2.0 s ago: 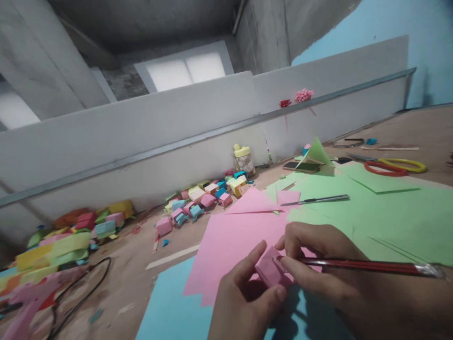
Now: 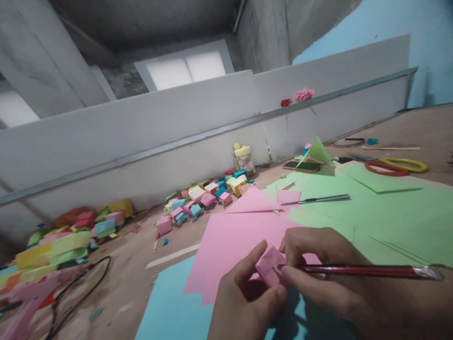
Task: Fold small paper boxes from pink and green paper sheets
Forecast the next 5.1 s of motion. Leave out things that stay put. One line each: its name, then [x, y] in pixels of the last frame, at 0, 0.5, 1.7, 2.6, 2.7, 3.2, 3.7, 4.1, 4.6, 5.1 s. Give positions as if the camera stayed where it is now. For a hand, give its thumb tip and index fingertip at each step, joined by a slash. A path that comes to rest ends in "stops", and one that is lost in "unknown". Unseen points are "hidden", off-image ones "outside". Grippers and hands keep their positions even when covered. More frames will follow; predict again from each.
right hand: [288, 272]/[309, 283] [288, 268]/[307, 281] [291, 271]/[315, 280] [289, 275]/[306, 284] [290, 271]/[307, 282] [289, 268]/[312, 278] [291, 260]/[309, 273] [289, 268]/[309, 281] [287, 275]/[300, 287] [293, 278]/[313, 288]

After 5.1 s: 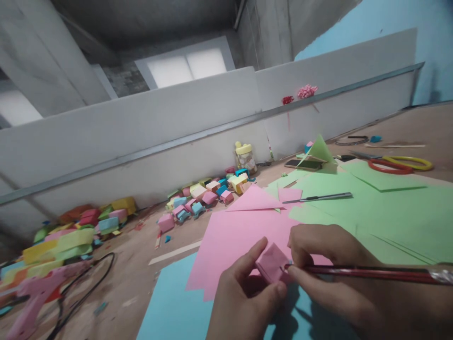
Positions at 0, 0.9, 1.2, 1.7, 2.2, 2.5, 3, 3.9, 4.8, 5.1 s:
red and black pencil: [368, 272] [366, 267] [369, 268] [369, 275] [363, 274] [365, 279] [371, 270] [370, 268] [363, 283] [365, 284]
right hand: [295, 275]/[315, 285] [289, 262]/[303, 275] [294, 257]/[318, 270] [294, 274]/[315, 285] [287, 271]/[305, 283] [291, 276]/[308, 290] [299, 261]/[324, 274] [295, 257]/[317, 272] [289, 278]/[303, 288] [291, 281]/[301, 291]

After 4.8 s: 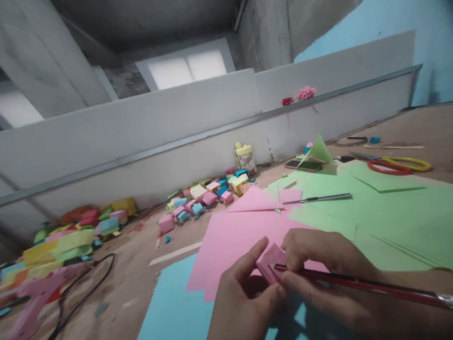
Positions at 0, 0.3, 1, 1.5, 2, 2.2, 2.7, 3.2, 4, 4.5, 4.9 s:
small pink paper box: [271, 263] [271, 263] [266, 259] [265, 259] stops
red and black pencil: [362, 284] [364, 285] [365, 274] [367, 275] [364, 274] [368, 276] [364, 271] stops
left hand: [290, 282]/[266, 243] [292, 280]/[265, 242] [282, 276]/[259, 238] stops
right hand: [289, 279]/[303, 289] [290, 282]/[301, 292] [295, 274]/[317, 284] [297, 274]/[323, 284] [294, 275]/[316, 283] [296, 273]/[320, 284] [294, 266]/[312, 278] [290, 277]/[309, 284] [299, 269]/[317, 280] [295, 272]/[317, 279] [297, 278]/[317, 286]

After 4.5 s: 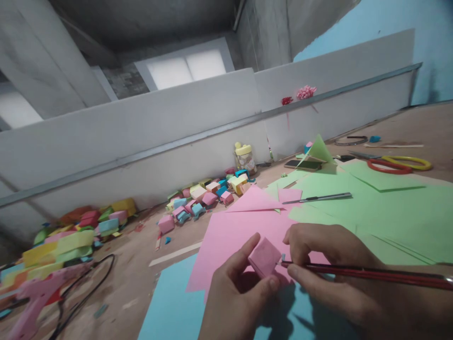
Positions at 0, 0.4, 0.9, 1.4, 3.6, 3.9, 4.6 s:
small pink paper box: [264, 258] [262, 257] [263, 258] [257, 253] [166, 226] [165, 222] [165, 222]
small pink paper box: [166, 224] [166, 224] [166, 224] [166, 224] [166, 224] [178, 237] [179, 225]
red and black pencil: [368, 273] [367, 273] [365, 270] [366, 254] hidden [332, 258] [339, 253]
left hand: [284, 274]/[259, 237] [282, 274]/[256, 237] [283, 274]/[259, 237] [274, 265]/[252, 235] [171, 219]/[165, 216] [183, 219]/[178, 214] [183, 227]/[178, 221]
right hand: [296, 272]/[317, 278] [297, 278]/[318, 286] [294, 274]/[305, 281] [297, 256]/[311, 264] unknown

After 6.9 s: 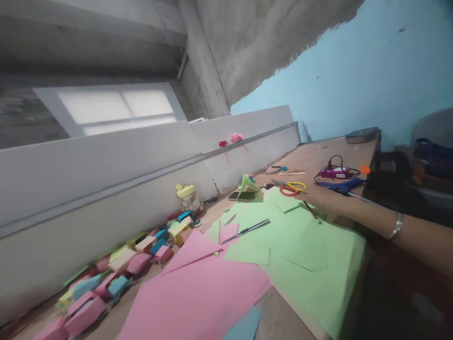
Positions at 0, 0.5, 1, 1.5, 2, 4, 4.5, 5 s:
red and black pencil: [311, 211] [306, 214] [300, 217] [295, 220] stops
creased green paper square: [248, 186] [245, 184] [220, 238] [211, 277] [192, 295] hidden [269, 188] [269, 188]
right hand: [297, 201]/[293, 204] [242, 180]/[242, 176] [213, 192]/[208, 194] [224, 237]/[211, 229] [226, 244]/[220, 235] unknown

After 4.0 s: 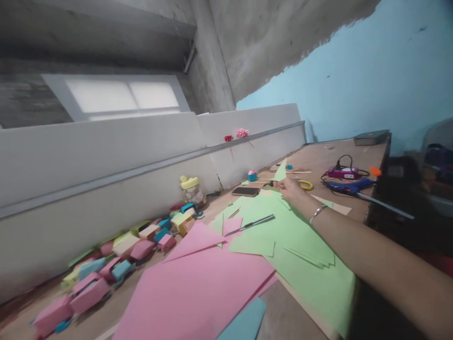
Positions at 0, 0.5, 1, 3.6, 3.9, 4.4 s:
creased pink paper square: [198, 241] [198, 241] [201, 239] [192, 318] [184, 305] [182, 304]

